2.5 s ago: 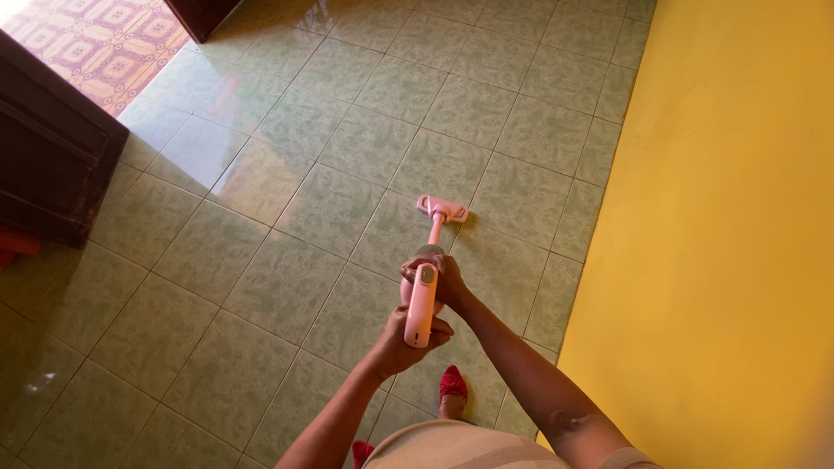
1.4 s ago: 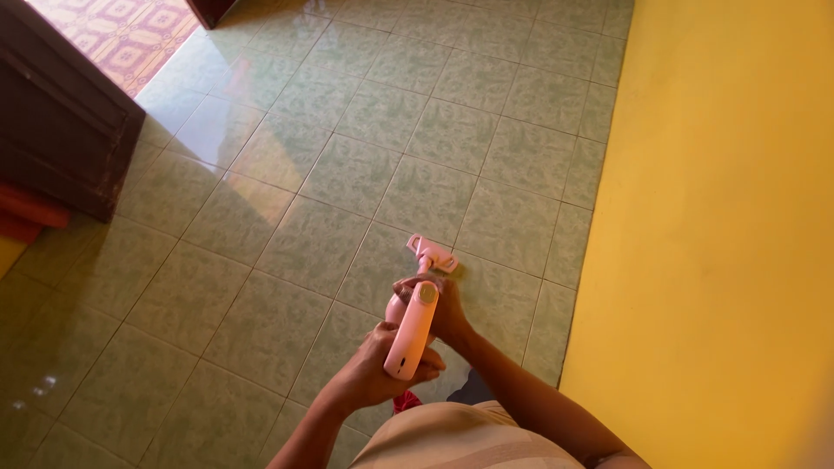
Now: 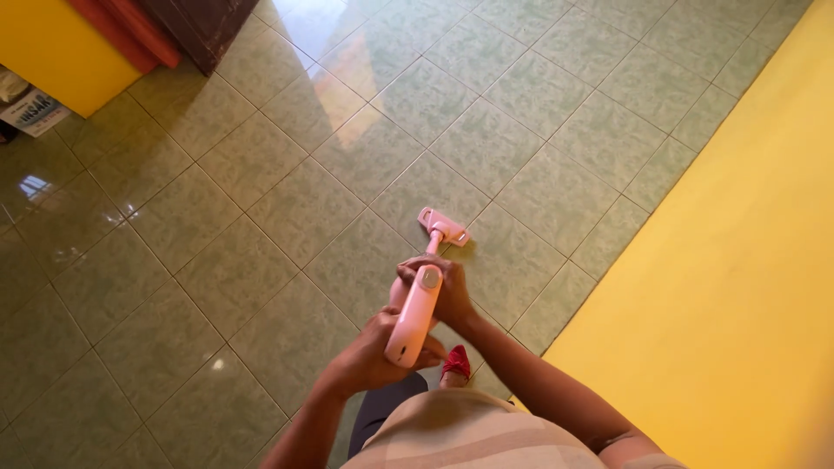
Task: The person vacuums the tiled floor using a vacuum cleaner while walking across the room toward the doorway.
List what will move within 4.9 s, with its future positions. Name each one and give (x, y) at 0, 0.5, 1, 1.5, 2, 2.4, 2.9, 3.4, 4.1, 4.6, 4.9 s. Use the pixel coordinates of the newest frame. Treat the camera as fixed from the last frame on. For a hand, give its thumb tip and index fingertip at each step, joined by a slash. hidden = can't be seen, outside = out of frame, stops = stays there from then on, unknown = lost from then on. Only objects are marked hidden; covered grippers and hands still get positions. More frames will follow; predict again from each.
pink stick vacuum cleaner: (425, 281) (415, 360) (413, 423) (324, 447) (329, 416) (314, 349) (284, 303) (175, 322) (126, 328) (33, 252) (101, 134)
left hand: (435, 363)/(437, 349) (432, 448)/(435, 431) outside outside outside (359, 418)/(356, 412) (325, 354)/(336, 345) (208, 378)/(218, 370) (144, 392)/(149, 385) (21, 321)/(30, 303) (91, 184)/(94, 177)
right hand: (402, 276)/(404, 277) (400, 328)/(403, 328) (390, 403)/(394, 397) (303, 428)/(308, 419) (304, 410)/(304, 403) (291, 352)/(296, 344) (263, 313)/(266, 306) (152, 331)/(163, 325) (115, 327)/(129, 321) (36, 249)/(63, 250) (111, 144)/(126, 146)

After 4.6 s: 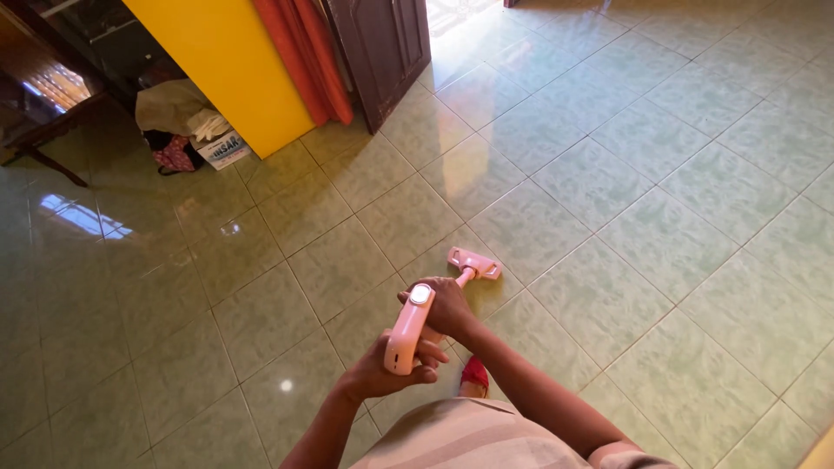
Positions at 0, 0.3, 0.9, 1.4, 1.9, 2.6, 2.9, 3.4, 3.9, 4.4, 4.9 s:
pink stick vacuum cleaner: (418, 305) (448, 201) (452, 170) (407, 150) (414, 144) (492, 143) (521, 138) (507, 119) (510, 77) (516, 58) (516, 38)
left hand: (433, 374)/(439, 358) (463, 250)/(464, 244) (453, 208)/(458, 202) (391, 177)/(397, 171) (386, 167)/(396, 163) (476, 169)/(483, 167) (511, 164)/(518, 162) (498, 146)/(505, 141) (498, 94)/(505, 97) (497, 78)/(501, 80) (501, 51)/(506, 51)
right hand: (403, 299)/(415, 302) (430, 206)/(437, 209) (441, 169)/(446, 175) (404, 145)/(412, 153) (413, 145)/(418, 151) (482, 139)/(486, 142) (509, 135)/(509, 141) (493, 117)/(494, 122) (502, 74)/(502, 77) (506, 58)/(508, 60) (508, 42)/(509, 48)

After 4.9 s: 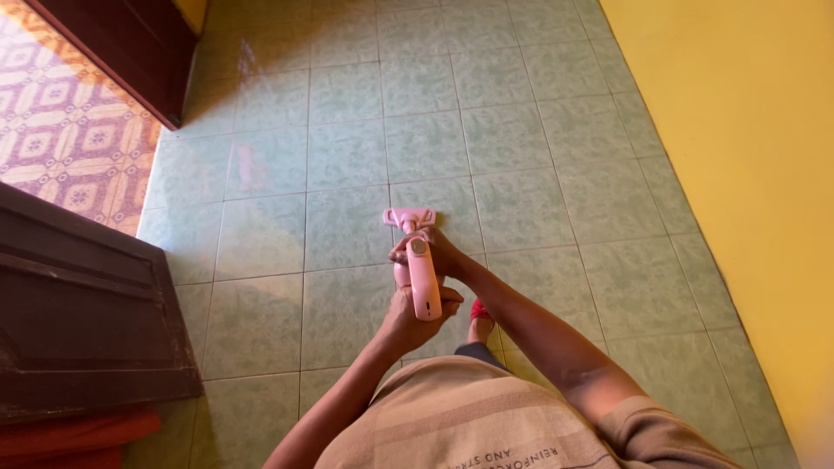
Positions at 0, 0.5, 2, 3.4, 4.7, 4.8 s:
pink stick vacuum cleaner: (420, 259) (402, 228) (467, 137) (470, 53) outside outside
left hand: (452, 308)/(455, 302) (437, 270)/(435, 260) (498, 171)/(496, 169) (493, 78)/(490, 80) outside outside
right hand: (396, 258)/(399, 259) (387, 228)/(392, 230) (443, 144)/(448, 146) (449, 62)/(453, 63) outside outside

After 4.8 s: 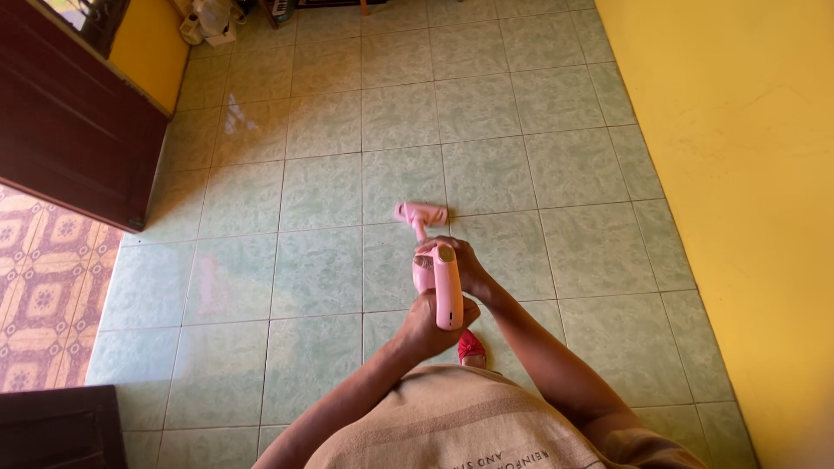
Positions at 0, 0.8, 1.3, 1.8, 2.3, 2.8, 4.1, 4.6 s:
pink stick vacuum cleaner: (442, 263) (399, 259) (352, 315) (330, 324) (347, 251) (366, 182) (351, 110) (318, 103)
left hand: (469, 315)/(460, 319) (433, 308)/(431, 306) (378, 368)/(377, 361) (347, 378)/(349, 369) (365, 302)/(364, 296) (387, 224)/(386, 218) (370, 137)/(368, 134) (326, 131)/(328, 125)
right hand: (418, 262)/(421, 255) (376, 267)/(384, 258) (332, 309)/(343, 302) (309, 312)/(318, 305) (334, 255)/(340, 248) (351, 194)/(358, 186) (342, 130)/(346, 126) (309, 118)/(316, 118)

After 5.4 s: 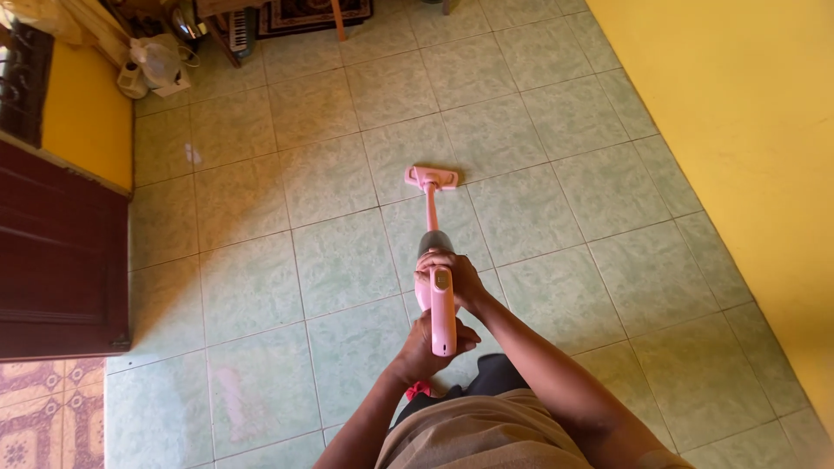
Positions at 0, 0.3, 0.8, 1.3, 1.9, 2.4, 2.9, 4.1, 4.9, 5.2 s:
pink stick vacuum cleaner: (438, 270) (455, 277) (529, 245) (549, 197) (557, 191) (577, 196) (565, 175) (483, 91) (449, 81) (432, 66)
left hand: (473, 349)/(473, 342) (486, 339)/(488, 330) (576, 309)/(577, 304) (604, 250)/(606, 245) (614, 239)/(613, 233) (629, 252)/(630, 244) (615, 221)/(605, 224) (518, 121)/(509, 126) (490, 108)/(487, 106) (476, 84)/(473, 80)
right hand: (417, 277)/(421, 272) (432, 277)/(433, 270) (500, 251)/(500, 245) (520, 208)/(519, 204) (526, 203)/(528, 198) (543, 203)/(541, 198) (533, 182)/(532, 177) (464, 108)/(458, 99) (428, 97)/(425, 94) (413, 86)/(412, 85)

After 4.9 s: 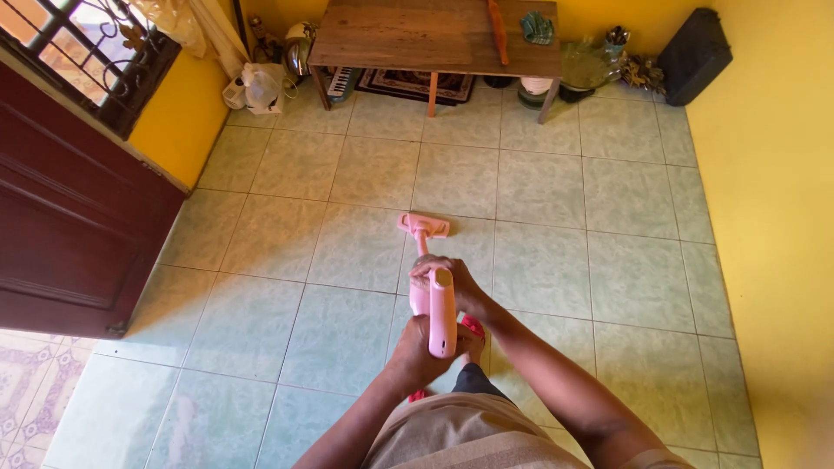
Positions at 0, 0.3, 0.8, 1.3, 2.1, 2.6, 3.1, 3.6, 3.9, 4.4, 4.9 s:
pink stick vacuum cleaner: (437, 283) (431, 246) (428, 205) (439, 183) (439, 135) (413, 106) (390, 89) (378, 78) (394, 85) (422, 61) (451, 40)
left hand: (464, 346)/(463, 341) (463, 301)/(463, 293) (459, 246)/(458, 240) (469, 220)/(468, 214) (469, 167)/(467, 162) (434, 132)/(433, 129) (399, 116)/(399, 109) (386, 94)/(385, 88) (399, 108)/(401, 104) (426, 78)/(429, 72) (457, 57)/(459, 43)
right hand: (415, 282)/(414, 276) (412, 249)/(413, 245) (406, 212)/(410, 209) (416, 190)/(419, 190) (419, 149)/(422, 149) (396, 119)/(399, 119) (377, 102)/(382, 101) (368, 90)/(375, 96) (383, 97)/(388, 98) (410, 76)/(416, 75) (435, 54)/(443, 54)

